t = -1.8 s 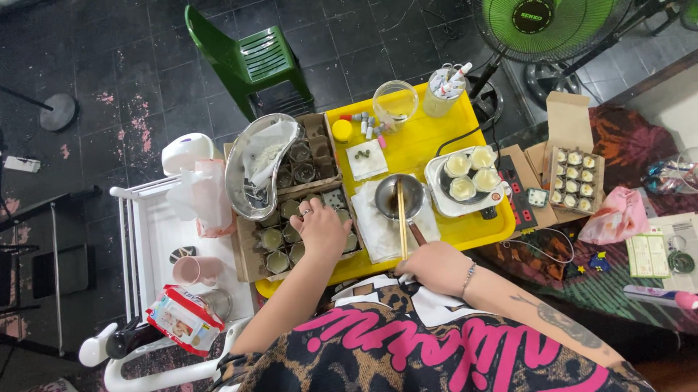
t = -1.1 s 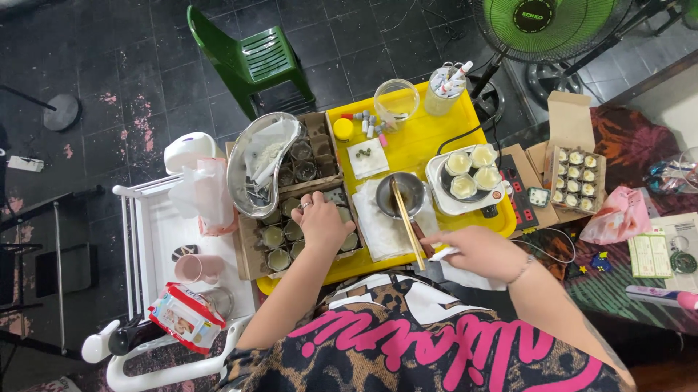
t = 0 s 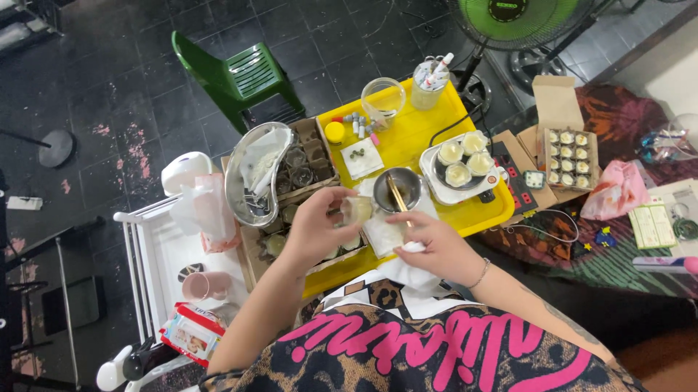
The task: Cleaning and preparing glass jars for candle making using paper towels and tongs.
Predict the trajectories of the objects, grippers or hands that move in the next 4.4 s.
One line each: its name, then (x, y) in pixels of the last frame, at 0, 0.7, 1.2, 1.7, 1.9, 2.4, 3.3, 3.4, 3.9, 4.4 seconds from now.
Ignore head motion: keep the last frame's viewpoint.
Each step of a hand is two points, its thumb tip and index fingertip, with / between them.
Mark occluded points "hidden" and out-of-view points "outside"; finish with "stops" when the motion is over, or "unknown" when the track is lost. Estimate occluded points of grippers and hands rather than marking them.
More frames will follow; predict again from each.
white paper towel: (414, 268) (425, 256) (430, 248) (422, 261) (419, 262) (422, 252) (434, 263) (437, 264) (439, 264) (437, 212)
small glass candle jar: (356, 210) (384, 198) (386, 197) (377, 192) (378, 195) (376, 193) (364, 193) (365, 193) (367, 193) (371, 196)
left hand: (360, 228)/(355, 196) (392, 210)/(381, 190) (393, 206)/(381, 187) (377, 189)/(371, 182) (379, 189)/(374, 186) (371, 186)/(370, 184) (356, 182)/(360, 184) (357, 181)/(360, 184) (358, 182)/(362, 184) (363, 188)/(367, 180)
right hand: (396, 254)/(415, 252) (404, 232)/(397, 185) (404, 229)/(397, 188) (406, 238)/(398, 183) (405, 236)/(397, 182) (403, 225)/(400, 184) (430, 231)/(408, 194) (430, 232)/(411, 195) (436, 232)/(422, 197) (452, 179)/(452, 151)

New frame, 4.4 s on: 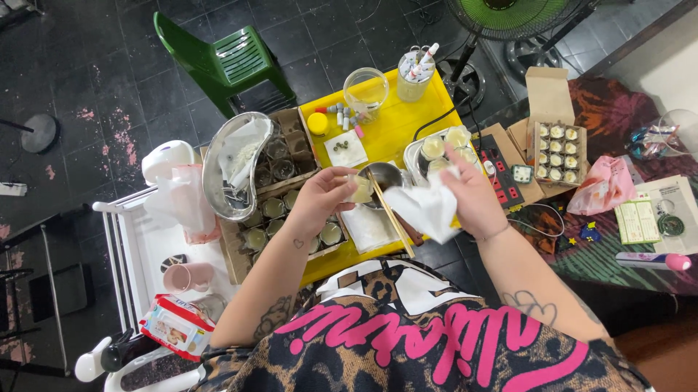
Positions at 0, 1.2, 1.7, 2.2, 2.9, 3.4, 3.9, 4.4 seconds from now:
white paper towel: (426, 207) (393, 223) (393, 203) (388, 211) (387, 222) (403, 199) (389, 226) (392, 233)
small glass candle jar: (359, 189) (376, 221) (371, 220) (366, 215) (365, 215) (363, 205) (360, 211) (373, 218)
left hand: (351, 181)/(355, 173) (384, 231)/(385, 211) (382, 229)/(374, 204) (380, 228)/(370, 204) (376, 232)/(374, 210) (375, 217)/(369, 192) (378, 223)/(372, 194) (377, 232)/(373, 204)
right hand: (442, 173)/(443, 145) (390, 205)/(382, 193) (426, 174)/(401, 164) (394, 208)/(373, 180) (384, 213)/(375, 203) (413, 180)/(403, 174) (386, 214)/(376, 194) (382, 225)/(391, 210)

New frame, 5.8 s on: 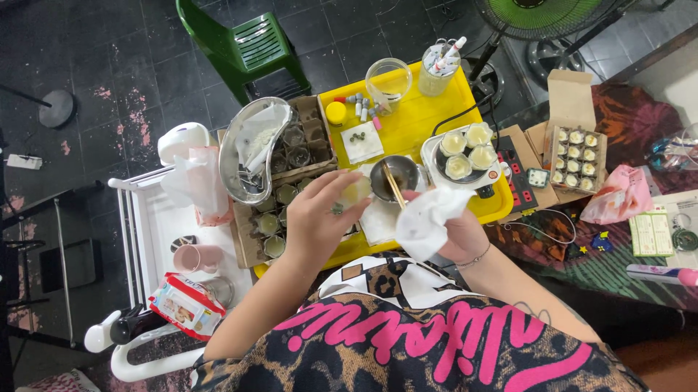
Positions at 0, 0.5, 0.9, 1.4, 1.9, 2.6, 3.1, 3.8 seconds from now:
white paper towel: (429, 219) (458, 238) (478, 255) (477, 260) (470, 250) (447, 248) (433, 244) (453, 251)
small glass candle jar: (353, 189) (378, 175) (392, 146) (401, 127) (407, 129) stops
pair of wooden chopsticks: (398, 196) (398, 196) (398, 196) (398, 196) (398, 196) (380, 199) (367, 202) (378, 198)
small steel pot with wooden handle: (394, 177) (394, 177) (394, 177) (394, 177) (394, 177) (384, 176) (367, 178) (371, 173)
left hand: (367, 201)/(357, 176) (385, 187)/(378, 160) (391, 138)/(404, 127) (393, 132)/(402, 116) (377, 158)/(376, 141) (299, 197)/(292, 187) (317, 197)/(299, 192) (319, 198)/(303, 192)
right hand: (440, 202)/(424, 190) (455, 198)/(447, 202) (484, 213)/(472, 217) (489, 220)/(475, 221) (470, 210)/(457, 213) (420, 220)/(409, 216) (406, 220)/(395, 215) (430, 218)/(415, 220)

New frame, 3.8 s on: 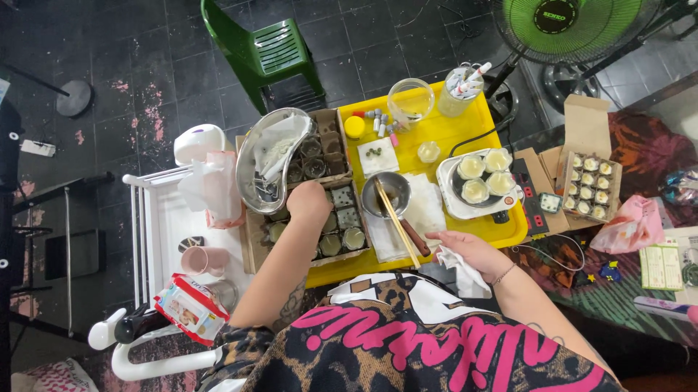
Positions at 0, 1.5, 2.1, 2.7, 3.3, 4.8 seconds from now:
white paper towel: (464, 272) (459, 266) (420, 254) (422, 250) (449, 242) (439, 255)
small glass candle jar: (324, 199) (372, 188) (385, 188) (381, 192) (364, 195) (369, 190)
left hand: (331, 208)/(316, 201) (369, 187)/(364, 173) (391, 196)/(376, 179) (387, 200)/(374, 182) (372, 201)/(359, 184) (369, 189)/(362, 177)
right hand: (442, 237)/(426, 237) (432, 233)/(414, 213) (398, 221)/(390, 192) (400, 216)/(388, 185) (428, 218)/(400, 182) (416, 220)/(402, 196)

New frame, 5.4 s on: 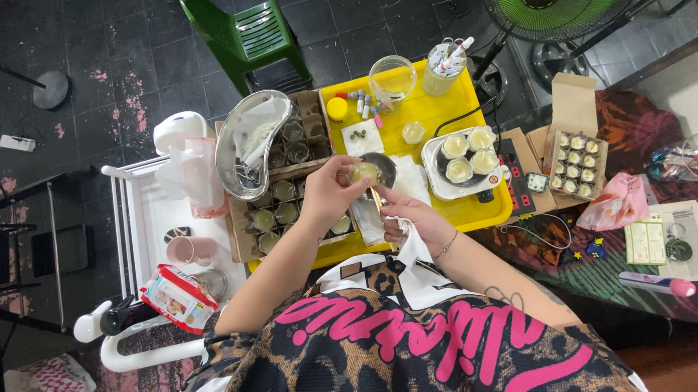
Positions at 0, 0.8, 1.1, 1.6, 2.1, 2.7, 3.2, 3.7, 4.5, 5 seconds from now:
white paper towel: (412, 246) (403, 248) (406, 250) (419, 239) (409, 241) (423, 240) (426, 236) (470, 219) (396, 222) (395, 214)
small glass candle jar: (364, 175) (363, 175) (364, 175) (354, 170) (363, 171) (366, 174) (365, 177) (365, 178) (371, 176) (382, 173)
left hand: (368, 181)/(359, 165) (366, 174)/(359, 166) (365, 175)/(358, 165) (364, 175)/(352, 159) (372, 174)/(359, 162) (377, 180)/(365, 162) (370, 190)/(370, 167) (369, 190)/(370, 168) (380, 187)/(372, 154) (368, 167)/(359, 144)
right hand: (386, 210)/(369, 187) (382, 213)/(376, 184) (383, 214)/(375, 186) (398, 207)/(385, 180) (385, 207)/(375, 180) (402, 207)/(386, 182) (413, 203)/(391, 173) (422, 202)/(399, 170) (375, 194)/(386, 138) (375, 189)/(386, 161)

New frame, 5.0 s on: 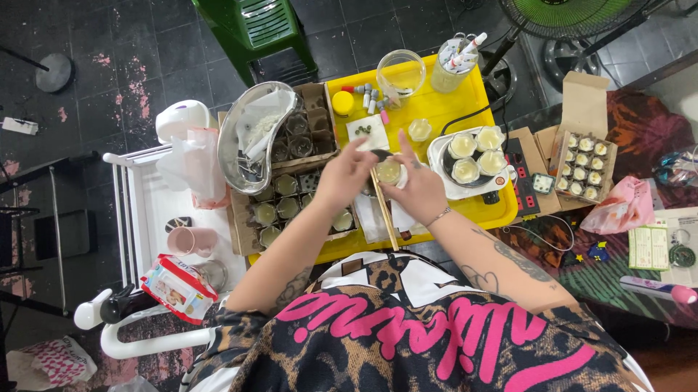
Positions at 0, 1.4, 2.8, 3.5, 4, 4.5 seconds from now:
white paper towel: (401, 213) (417, 216) (416, 216) (416, 219) stops
small glass candle jar: (389, 171) (401, 173) (400, 172) (400, 176) (402, 178) (408, 176)
left hand: (375, 165)/(367, 141) (378, 205)/(375, 165) (380, 234)/(376, 189) (287, 185)/(309, 146) (348, 203)/(319, 159) (388, 230)/(400, 205)
right hand: (382, 188)/(393, 159) (392, 190)/(431, 130) (393, 190)/(427, 131) (392, 193)/(425, 134) (395, 196)/(428, 137) (400, 193)/(437, 137)

